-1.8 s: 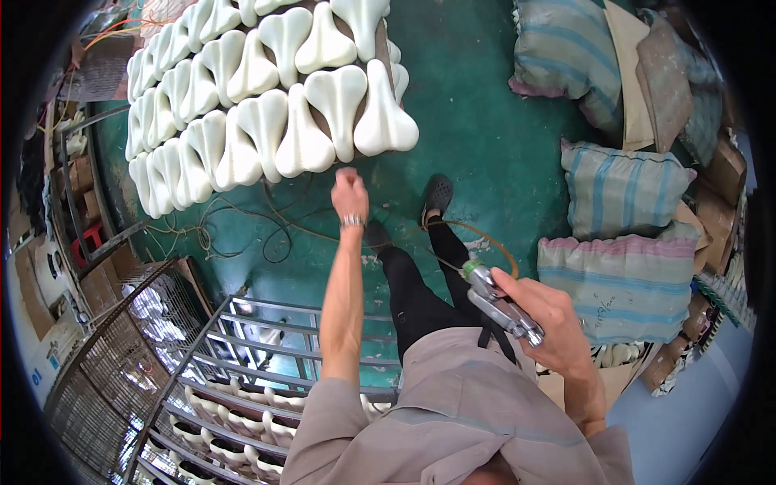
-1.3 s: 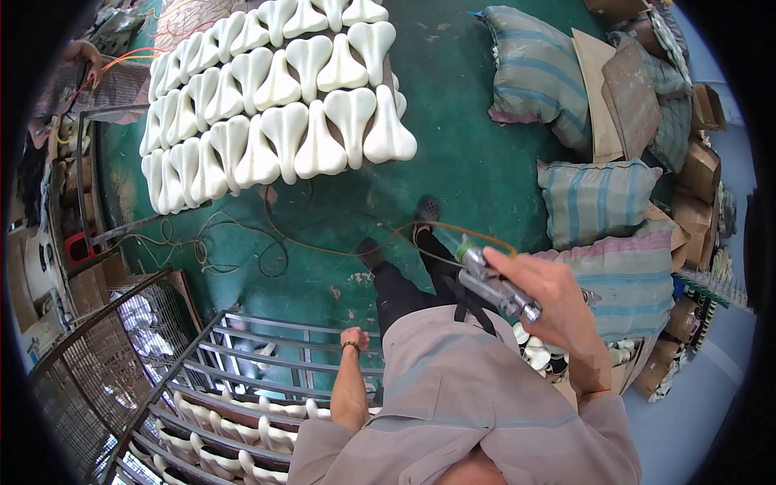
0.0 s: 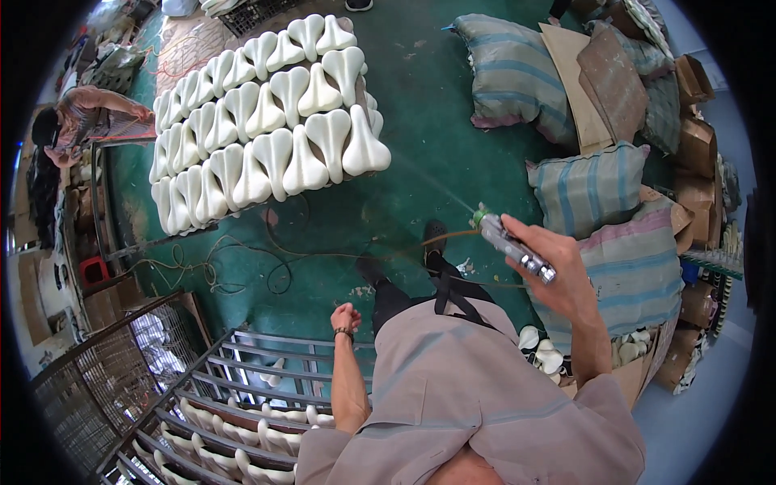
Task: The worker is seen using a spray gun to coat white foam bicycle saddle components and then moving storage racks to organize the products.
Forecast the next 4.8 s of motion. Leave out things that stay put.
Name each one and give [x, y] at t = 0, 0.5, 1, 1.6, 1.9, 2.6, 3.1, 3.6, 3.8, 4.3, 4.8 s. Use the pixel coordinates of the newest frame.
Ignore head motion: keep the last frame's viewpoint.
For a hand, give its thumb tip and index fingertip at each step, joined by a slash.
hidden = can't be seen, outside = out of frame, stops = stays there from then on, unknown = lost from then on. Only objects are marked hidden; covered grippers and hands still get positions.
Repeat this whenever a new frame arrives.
silver spray gun with green nozzle: [514, 247] [552, 215] [574, 238] [600, 209] [621, 213] [625, 194] hidden hidden hidden hidden hidden
yellow spray gun hoses: [430, 240] [432, 216] [438, 228] [479, 232] [514, 220] [508, 224] [506, 207] [506, 207] [506, 207] hidden hidden
left hand: [350, 303]/[352, 304] [386, 306]/[385, 308] [404, 304]/[404, 304] [422, 308]/[421, 309] [448, 291]/[445, 292] [445, 286]/[432, 289] [431, 286]/[416, 285] [434, 254]/[428, 255] [433, 226]/[426, 227] [419, 155]/[423, 158] [388, 119]/[379, 126]
right hand: [515, 262]/[506, 217] [560, 228]/[545, 187] [576, 250]/[572, 213] [600, 220]/[600, 199] [617, 211]/[613, 215] [613, 192]/[624, 192] [537, 211]/[535, 211] [441, 89]/[441, 96] [392, 62]/[392, 68] [356, 63]/[351, 65] [348, 40]/[347, 48]

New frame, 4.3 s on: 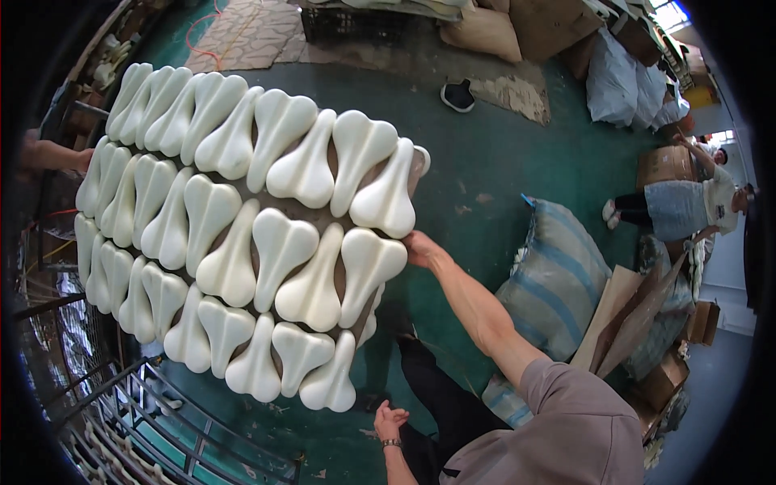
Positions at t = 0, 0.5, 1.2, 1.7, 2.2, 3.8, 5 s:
wooden board of white foam saddles: [230, 230] [216, 248] [189, 410] [196, 424] [199, 426] [221, 446] [225, 436]
left hand: [385, 406]/[388, 401] [377, 358]/[364, 351] outside/[338, 484] outside outside outside [365, 479]/[358, 476]
right hand: [391, 237]/[384, 230] [402, 220]/[392, 222] [350, 418]/[336, 403] [319, 442]/[310, 433] [327, 457]/[306, 436] [344, 479]/[338, 459] [335, 457]/[328, 440]

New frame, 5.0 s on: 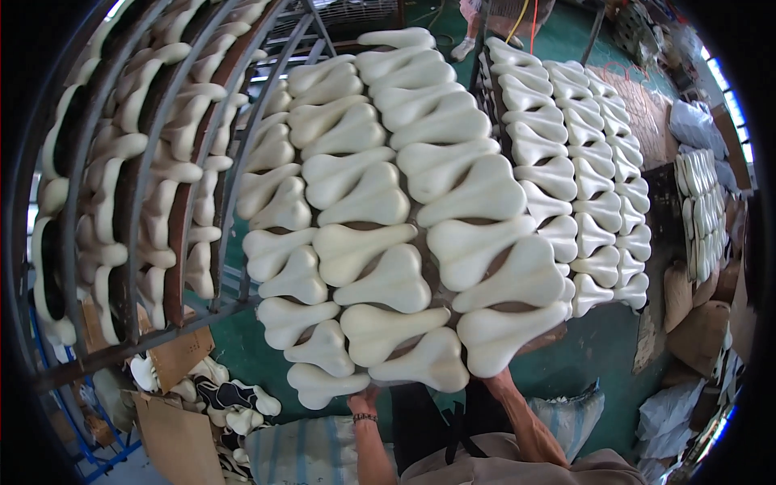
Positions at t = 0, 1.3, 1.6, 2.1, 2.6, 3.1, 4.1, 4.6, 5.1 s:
wooden board of white foam saddles: [382, 212] [339, 195] [331, 188] [291, 176] [298, 167] [280, 185] [266, 174] [269, 196] [255, 213]
left hand: [362, 388]/[359, 379] [349, 368]/[343, 363] [349, 349]/[342, 344] [320, 305]/[315, 301] [311, 268]/[304, 265] [273, 258]/[271, 254] [293, 335]/[306, 338] [280, 375]/[293, 379] [283, 379]/[294, 382]
right hand: [475, 357]/[478, 341] [428, 300]/[428, 289] [422, 268]/[418, 264] [391, 224]/[389, 220] [383, 193]/[376, 183] [355, 207]/[355, 194] [289, 268]/[293, 264] [352, 265]/[367, 241] [313, 282]/[331, 260]

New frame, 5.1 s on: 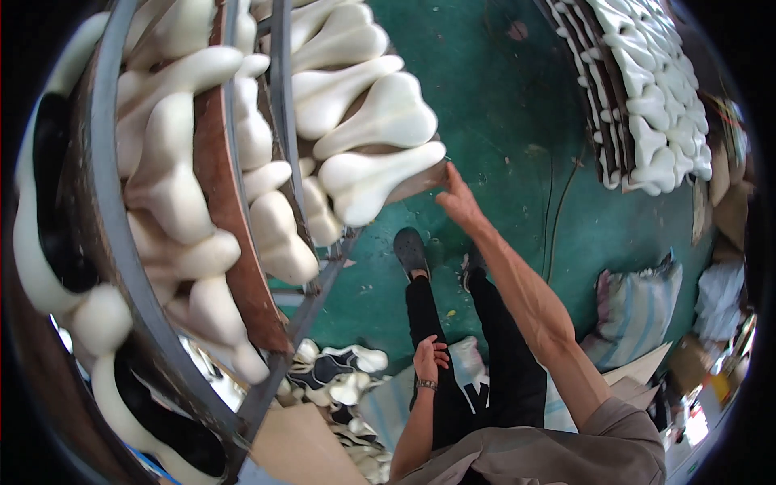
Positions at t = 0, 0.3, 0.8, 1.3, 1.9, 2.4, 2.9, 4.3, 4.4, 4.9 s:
silver spray gun with green nozzle: hidden hidden hidden hidden [548, 454] [558, 475] [650, 434] hidden hidden hidden
wooden board of white foam saddles: [352, 109] [323, 126] [236, 26] stops
yellow spray gun hoses: [558, 218] [558, 218] [558, 218] [558, 218] [558, 218] [586, 415] [626, 460] hidden hidden hidden
left hand: [425, 336]/[434, 333] [393, 335]/[404, 333] [393, 326]/[396, 323] [383, 295]/[381, 290] [545, 354]/[538, 342] [568, 363]/[558, 351] [653, 423]/[635, 423] unknown
right hand: [438, 195]/[446, 160] [371, 247]/[390, 214] [399, 311]/[395, 299] [508, 380]/[511, 369] [534, 435]/[525, 435] [556, 478]/[558, 475] [610, 474]/[613, 463] unknown

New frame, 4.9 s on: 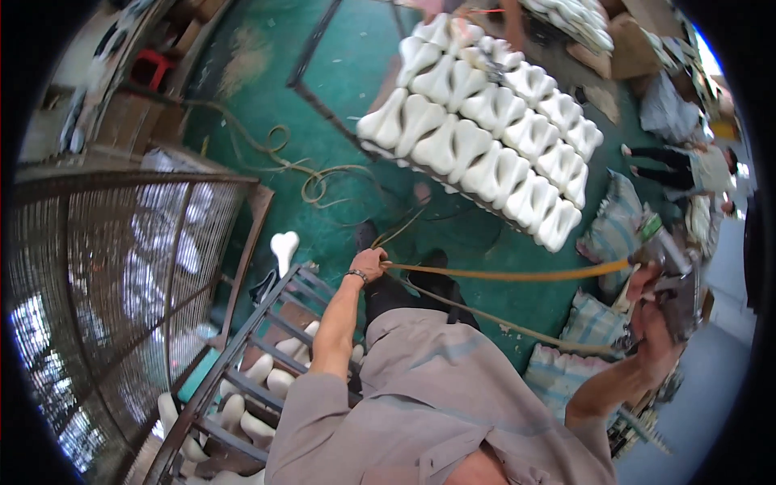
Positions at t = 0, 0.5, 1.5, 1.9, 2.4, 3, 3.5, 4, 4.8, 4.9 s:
silver spray gun with green nozzle: [671, 276] [472, 247] [471, 200] [478, 203] [465, 239] [499, 246] [494, 247] [494, 254] [547, 265] [555, 268]
yellow spray gun hoses: [485, 274] [440, 269] [425, 281] [422, 284] [409, 281] [425, 284] [416, 280] [416, 292] [432, 295] [433, 291]
left hand: [398, 259]/[388, 257] [385, 275]/[374, 277] [376, 278]/[365, 280] [375, 281]/[364, 281] [375, 283]/[363, 283] [376, 283]/[364, 282] [376, 284]/[364, 283] [377, 285]/[365, 283] [402, 290]/[389, 291] [413, 292]/[400, 291]
right hand: [653, 307]/[661, 254] [470, 266]/[463, 222] [460, 214]/[466, 168] [467, 214]/[474, 172] [461, 251]/[462, 202] [494, 256]/[503, 213] [491, 257]/[498, 215] [493, 263]/[498, 218] [549, 276]/[557, 239] [558, 277]/[564, 242]

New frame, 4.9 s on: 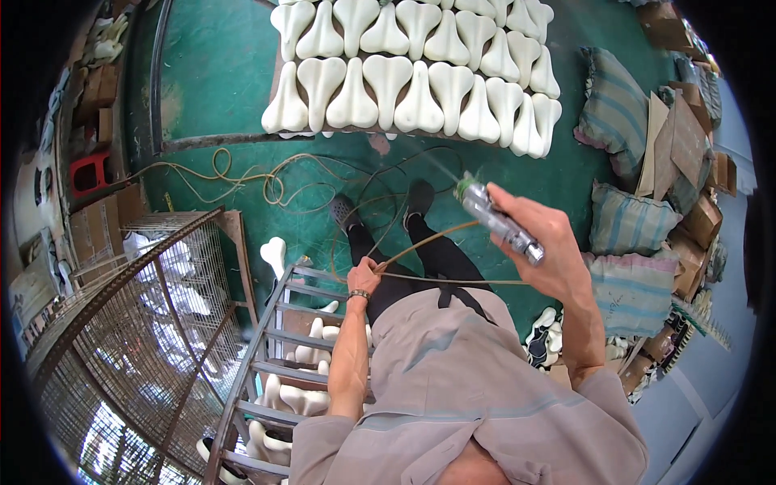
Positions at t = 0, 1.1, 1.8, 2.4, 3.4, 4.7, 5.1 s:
silver spray gun with green nozzle: [498, 219] [534, 267] [559, 229] [572, 216] [594, 228] [623, 225] [634, 228]
yellow spray gun hoses: [424, 242] [450, 264] [481, 251] [496, 247] [521, 257] [548, 250] [559, 251]
left hand: [384, 264]/[372, 267] [404, 272]/[391, 273] [438, 271]/[425, 275] [446, 270]/[431, 274] [455, 278]/[449, 276] [479, 268]/[468, 269] [487, 267]/[479, 266]
right hand: [502, 235]/[491, 183] [533, 282]/[534, 236] [571, 243]/[559, 202] [578, 232]/[577, 192] [600, 245]/[599, 209] [623, 240]/[629, 205] [635, 245]/[639, 212]

